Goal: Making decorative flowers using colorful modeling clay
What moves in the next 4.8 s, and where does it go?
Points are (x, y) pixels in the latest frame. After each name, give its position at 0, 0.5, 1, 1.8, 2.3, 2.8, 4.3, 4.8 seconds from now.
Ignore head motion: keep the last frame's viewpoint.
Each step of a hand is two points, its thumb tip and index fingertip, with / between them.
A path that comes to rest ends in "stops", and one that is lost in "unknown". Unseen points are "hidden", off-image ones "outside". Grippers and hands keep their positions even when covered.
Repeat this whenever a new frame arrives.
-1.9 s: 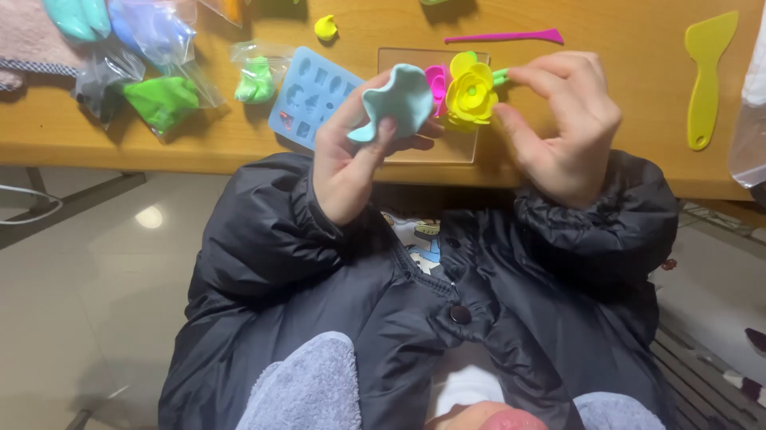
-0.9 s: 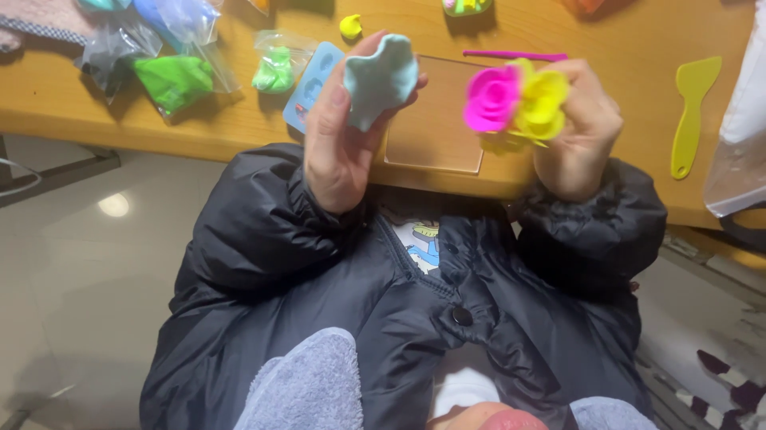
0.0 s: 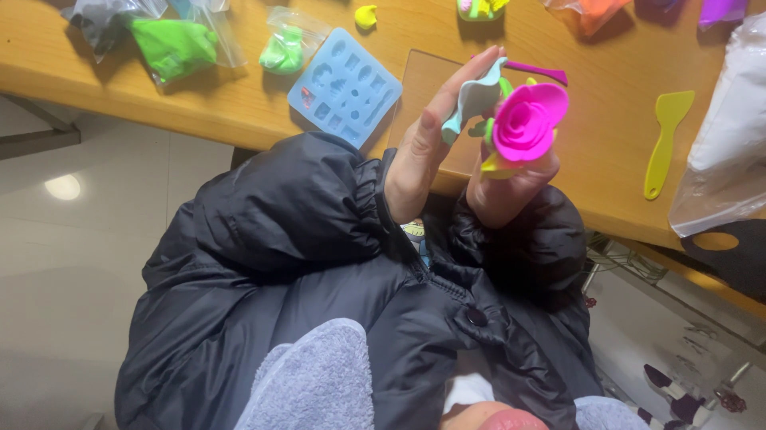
pink and yellow clay flower bouquet: (522, 124) (528, 112) (518, 103) (485, 99) (489, 94) stops
light blue clay piece: (475, 100) (474, 90) (386, 62) (391, 64) (481, 182) (515, 200) (494, 186) (489, 185)
left hand: (428, 111)/(492, 55) (438, 119)/(474, 43) (338, 94)/(365, 26) (384, 93)/(378, 22) (465, 179)/(491, 165) (505, 242)/(532, 163) (488, 185)/(497, 170) (481, 201)/(485, 175)
right hand: (496, 133)/(517, 120) (493, 128)/(500, 117) (507, 119)/(525, 110) (497, 105)/(509, 91) (489, 200)/(473, 193) (522, 209)/(552, 190) (502, 188)/(498, 180) (493, 186)/(488, 164)

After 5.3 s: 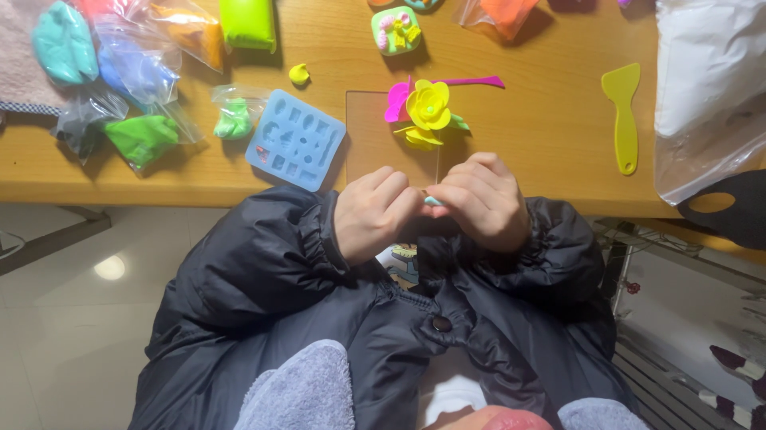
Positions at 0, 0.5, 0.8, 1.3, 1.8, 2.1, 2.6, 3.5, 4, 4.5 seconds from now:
light blue clay piece: (432, 201) (528, 132) (534, 128) (525, 109) (536, 113) (543, 115) (555, 120) (561, 121) stops
thin light blue clay strip: hidden hidden hidden hidden hidden hidden (437, 204) (446, 238) (437, 239) (461, 207)
left hand: (429, 200)/(411, 199) (443, 209)/(446, 185) (435, 207)/(442, 183) (438, 210)/(444, 193) (484, 254)/(494, 178) (451, 217)/(458, 201) (429, 207)/(422, 220) (444, 242)/(461, 228) (450, 236)/(453, 232) (462, 216)/(456, 213)
right hand: (431, 211)/(428, 191) (541, 136)/(546, 116) (521, 138)/(574, 82) (515, 149)/(551, 76) (462, 233)/(459, 220) (450, 213)/(449, 206) (551, 116)/(558, 109) (431, 230)/(426, 223) (449, 230)/(438, 236) (482, 230)/(456, 194)

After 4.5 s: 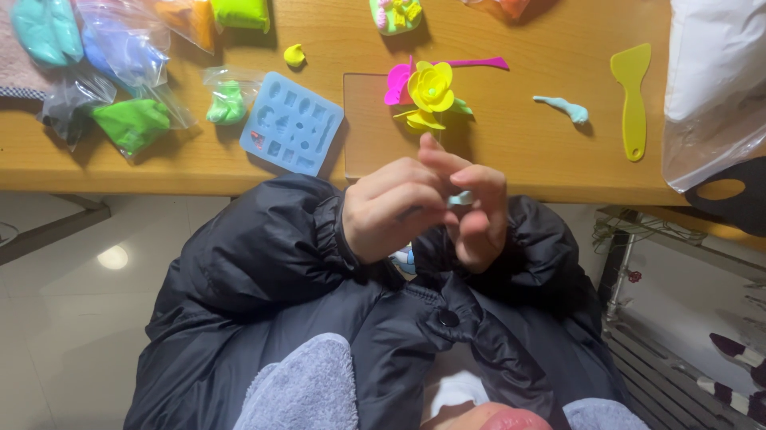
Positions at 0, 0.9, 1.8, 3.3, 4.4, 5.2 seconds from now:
thin light blue clay strip: (460, 199) (441, 208) (434, 224) (435, 214) (495, 149) (504, 150)
left hand: (460, 210)/(454, 207) (435, 213)/(461, 191) (439, 248)/(431, 201) (434, 212)/(441, 210) (431, 209)/(440, 180) (426, 205)/(439, 181)
right hand: (481, 224)/(455, 186) (448, 209)/(439, 219) (415, 225)/(424, 211) (429, 209)/(433, 208) (506, 148)/(503, 139) (463, 215)/(488, 143)

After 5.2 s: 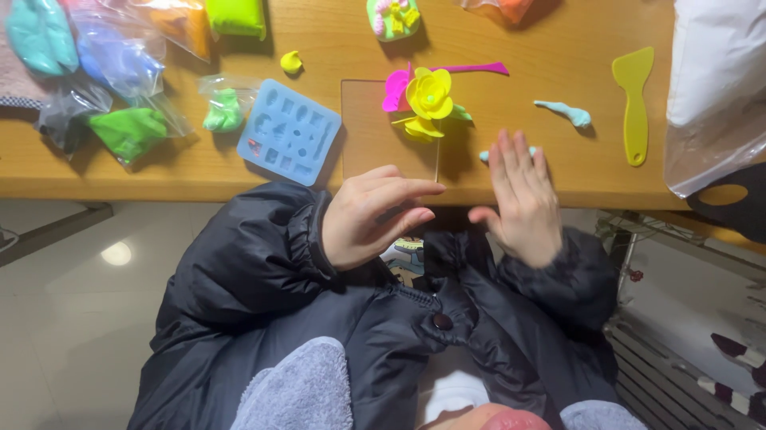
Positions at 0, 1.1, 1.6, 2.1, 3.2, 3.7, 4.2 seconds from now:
light blue clay piece: (567, 112) (567, 112) (568, 92) (594, 86) stops
thin light blue clay strip: (507, 154) (491, 151) (506, 151) (497, 152) (510, 155) (508, 143) (538, 138)
right hand: (466, 218)/(491, 145) (486, 187)/(505, 108) (578, 97)/(581, 88) (480, 175)/(520, 85) (454, 190)/(481, 100) (437, 173)/(475, 65) (432, 166)/(472, 64)

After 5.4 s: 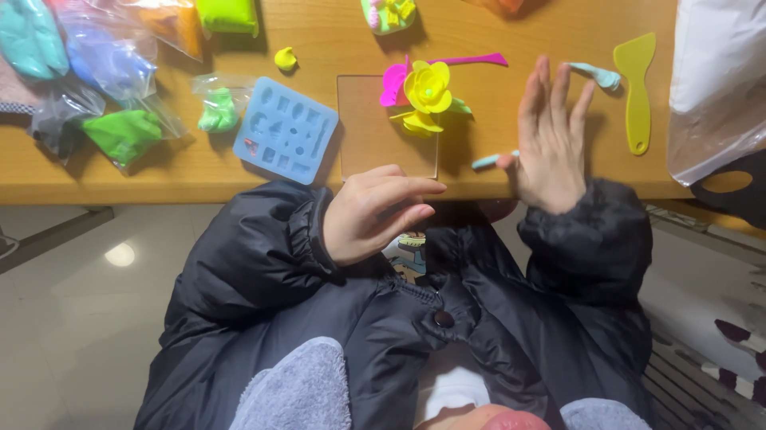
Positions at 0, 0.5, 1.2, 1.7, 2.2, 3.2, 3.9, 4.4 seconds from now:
thin light blue clay strip: (505, 158) (492, 148) (531, 136) (544, 152) (540, 139) (541, 161) (509, 154) (537, 144)
left hand: (429, 210)/(442, 190) (441, 212)/(456, 190) (440, 209)/(453, 190) (427, 211)/(442, 190) (427, 210)/(444, 190) (412, 210)/(427, 190) (414, 203)/(431, 184) (416, 202)/(429, 182)
right hand: (498, 167)/(534, 74) (495, 148)/(524, 52) (535, 182)/(559, 92) (434, 186)/(470, 92) (438, 195)/(472, 91) (428, 198)/(465, 104) (518, 151)/(576, 46) (577, 160)/(598, 56)

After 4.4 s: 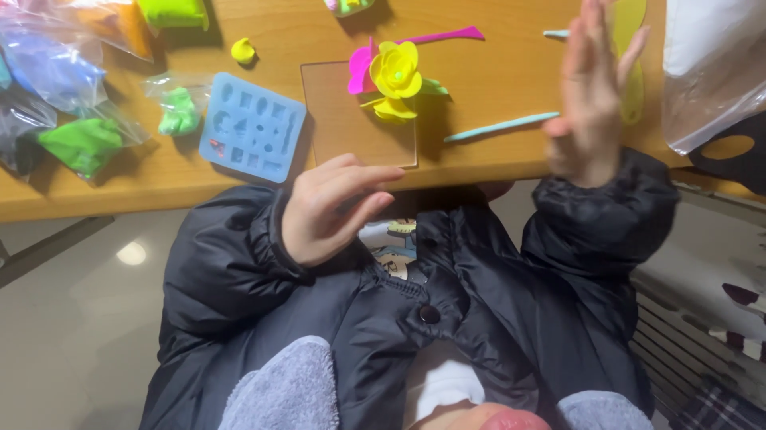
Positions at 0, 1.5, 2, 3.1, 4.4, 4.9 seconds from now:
pink and yellow clay flower bouquet: (389, 78) (388, 76) (490, 92) (469, 83) (382, 164) (356, 151)
thin light blue clay strip: (505, 125) (330, 97) (359, 73) (365, 89) hidden (386, 108)
left hand: (387, 195)/(399, 173) (308, 131)/(308, 112) (349, 112)/(348, 92) (381, 137)/(385, 122) (374, 183)/(375, 136) (366, 176)/(358, 127)
right hand: (556, 137)/(574, 19) (393, 82)/(406, 66) (503, 89)/(446, 88) (445, 109)/(457, 68) (393, 196)/(406, 162) (419, 146)/(428, 127)

